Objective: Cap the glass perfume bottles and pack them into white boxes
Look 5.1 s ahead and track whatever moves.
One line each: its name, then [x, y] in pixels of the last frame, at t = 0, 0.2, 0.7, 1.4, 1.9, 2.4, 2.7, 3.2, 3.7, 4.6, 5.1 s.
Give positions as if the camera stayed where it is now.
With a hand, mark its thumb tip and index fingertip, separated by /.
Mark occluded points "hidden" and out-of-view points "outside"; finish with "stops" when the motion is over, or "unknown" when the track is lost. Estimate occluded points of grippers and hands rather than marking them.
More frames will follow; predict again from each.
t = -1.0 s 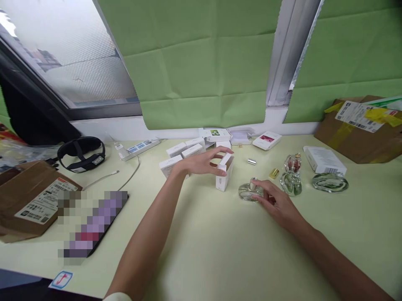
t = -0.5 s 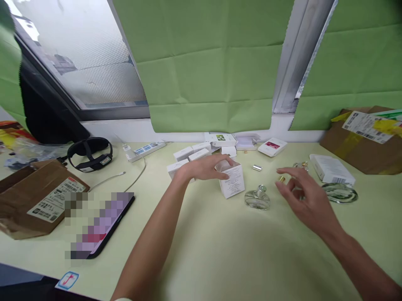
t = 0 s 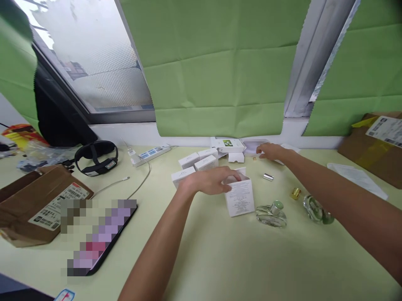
white perfume box with printed text: [239, 196] [240, 198] [240, 198] [238, 194] [242, 192] [239, 194] [239, 194] [239, 194] [237, 188] [248, 189] [251, 190]
white cardboard box liner: [252, 148] [251, 149] [260, 150] [265, 144] [272, 161] [268, 166] [271, 162] [280, 160] [280, 148] [287, 156] [279, 160]
left hand: [231, 189]/[244, 183] [230, 191]/[244, 183] [232, 191]/[243, 181] [238, 188]/[232, 179] [245, 183]/[241, 171] [254, 159]/[251, 150] [257, 159]/[256, 145] [273, 172]/[276, 153] [240, 174]/[236, 168] [249, 180]/[260, 176] [252, 183]/[268, 179]
right hand: [258, 156]/[257, 152] [256, 155]/[255, 151] [263, 147]/[265, 147] [268, 148]/[277, 146] [279, 170]/[281, 172] [268, 175]/[265, 163] [273, 163]/[273, 136] [262, 164]/[273, 143] [282, 151]/[282, 139] [285, 158]/[280, 146] [274, 162]/[269, 147]

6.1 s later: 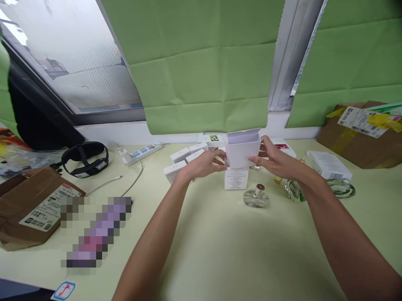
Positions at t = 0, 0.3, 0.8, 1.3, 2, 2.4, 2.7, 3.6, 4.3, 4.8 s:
white cardboard box liner: [242, 150] [239, 151] [238, 152] [241, 155] [242, 160] [242, 168] [241, 168] [244, 168] [237, 161] [236, 159]
clear glass perfume bottle with silver cap: [256, 197] [256, 197] [256, 197] [256, 197] [256, 197] [256, 197] [256, 197] [256, 197] [256, 197] [254, 179]
left hand: [228, 168]/[230, 162] [227, 169]/[230, 160] [234, 166]/[234, 164] [237, 166]/[236, 168] [237, 165]/[237, 163] [237, 170]/[239, 166] [237, 172]/[240, 167] [238, 172]/[243, 170] [232, 168]/[231, 171] [231, 168]/[232, 167]
right hand: [249, 159]/[254, 151] [245, 160]/[249, 152] [245, 162]/[245, 156] [248, 154]/[245, 149] [248, 166]/[246, 164] [245, 174]/[241, 173] [243, 166]/[240, 172] [244, 164]/[243, 154] [263, 188]/[255, 176] unknown

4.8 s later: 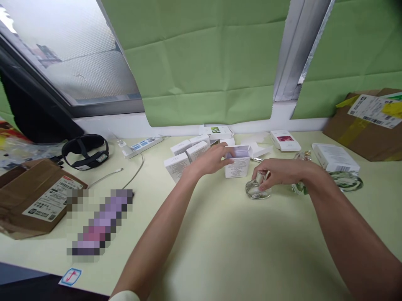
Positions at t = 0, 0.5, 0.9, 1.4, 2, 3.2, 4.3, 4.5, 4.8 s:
white perfume box with printed text: [237, 165] [242, 171] stops
white cardboard box liner: [238, 151] [241, 160] hidden hidden hidden hidden hidden hidden hidden
clear glass perfume bottle with silver cap: [257, 172] [254, 150] [249, 152] [244, 154] [243, 156] stops
left hand: [233, 161]/[234, 160] [238, 168]/[241, 156] [239, 169]/[242, 151] [239, 169]/[245, 150] [240, 169]/[246, 152] [243, 162]/[242, 155] [241, 162]/[243, 155] [240, 162]/[243, 155] [238, 161]/[239, 159]

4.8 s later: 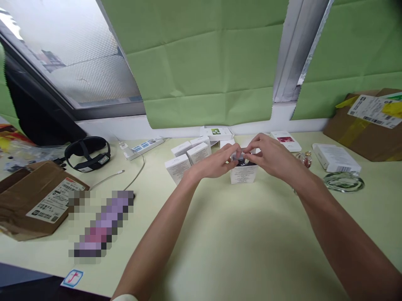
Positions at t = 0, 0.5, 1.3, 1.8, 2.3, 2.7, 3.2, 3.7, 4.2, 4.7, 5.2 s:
left hand: [238, 162]/[240, 160] [238, 163]/[242, 158] [239, 163]/[241, 157] [241, 163]/[243, 155] [238, 159]/[244, 152] [240, 160]/[243, 157] [240, 158]/[244, 145] [240, 151]/[241, 151] [242, 161]/[244, 156] [241, 162]/[248, 158] [241, 164]/[250, 160]
right hand: [246, 155]/[244, 157] [243, 155]/[243, 162] [242, 161]/[248, 172] [258, 145]/[256, 147] [258, 155]/[249, 158] [259, 157]/[253, 162] [254, 162]/[251, 163] [253, 162]/[250, 164] [254, 162]/[252, 164] [252, 155]/[244, 156] [251, 162]/[244, 159]

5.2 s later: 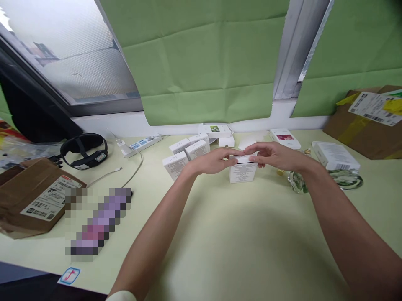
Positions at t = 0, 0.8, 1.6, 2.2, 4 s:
white perfume box with printed text: [242, 170] [243, 170] [243, 169] [243, 169] [206, 165]
white perfume box with green flower picture: [335, 156] [335, 156] [335, 156] [335, 156] [368, 113]
left hand: [240, 161]/[249, 157] [241, 159]/[249, 157] [240, 162]/[248, 154] [247, 158]/[251, 157] [210, 165]/[217, 148]
right hand: [250, 159]/[243, 156] [250, 162]/[242, 156] [249, 160]/[241, 156] [248, 158]/[241, 156] [365, 124]/[370, 108]

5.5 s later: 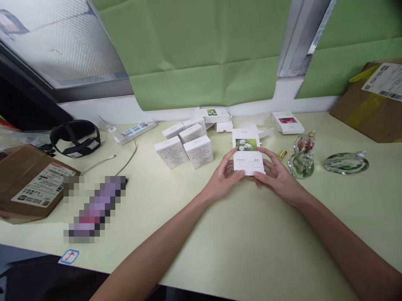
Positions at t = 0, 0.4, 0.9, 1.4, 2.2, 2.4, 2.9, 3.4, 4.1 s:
left hand: [245, 172]/[237, 148] [248, 177]/[237, 147] [249, 179]/[237, 147] [249, 178]/[243, 152] stops
right hand: [255, 174]/[257, 149] [256, 173]/[258, 148] [255, 174]/[257, 148] [256, 173]/[257, 149] [256, 173]/[257, 150] [256, 173]/[257, 150] [256, 173]/[258, 150] [255, 173]/[258, 151] [256, 175]/[254, 160]

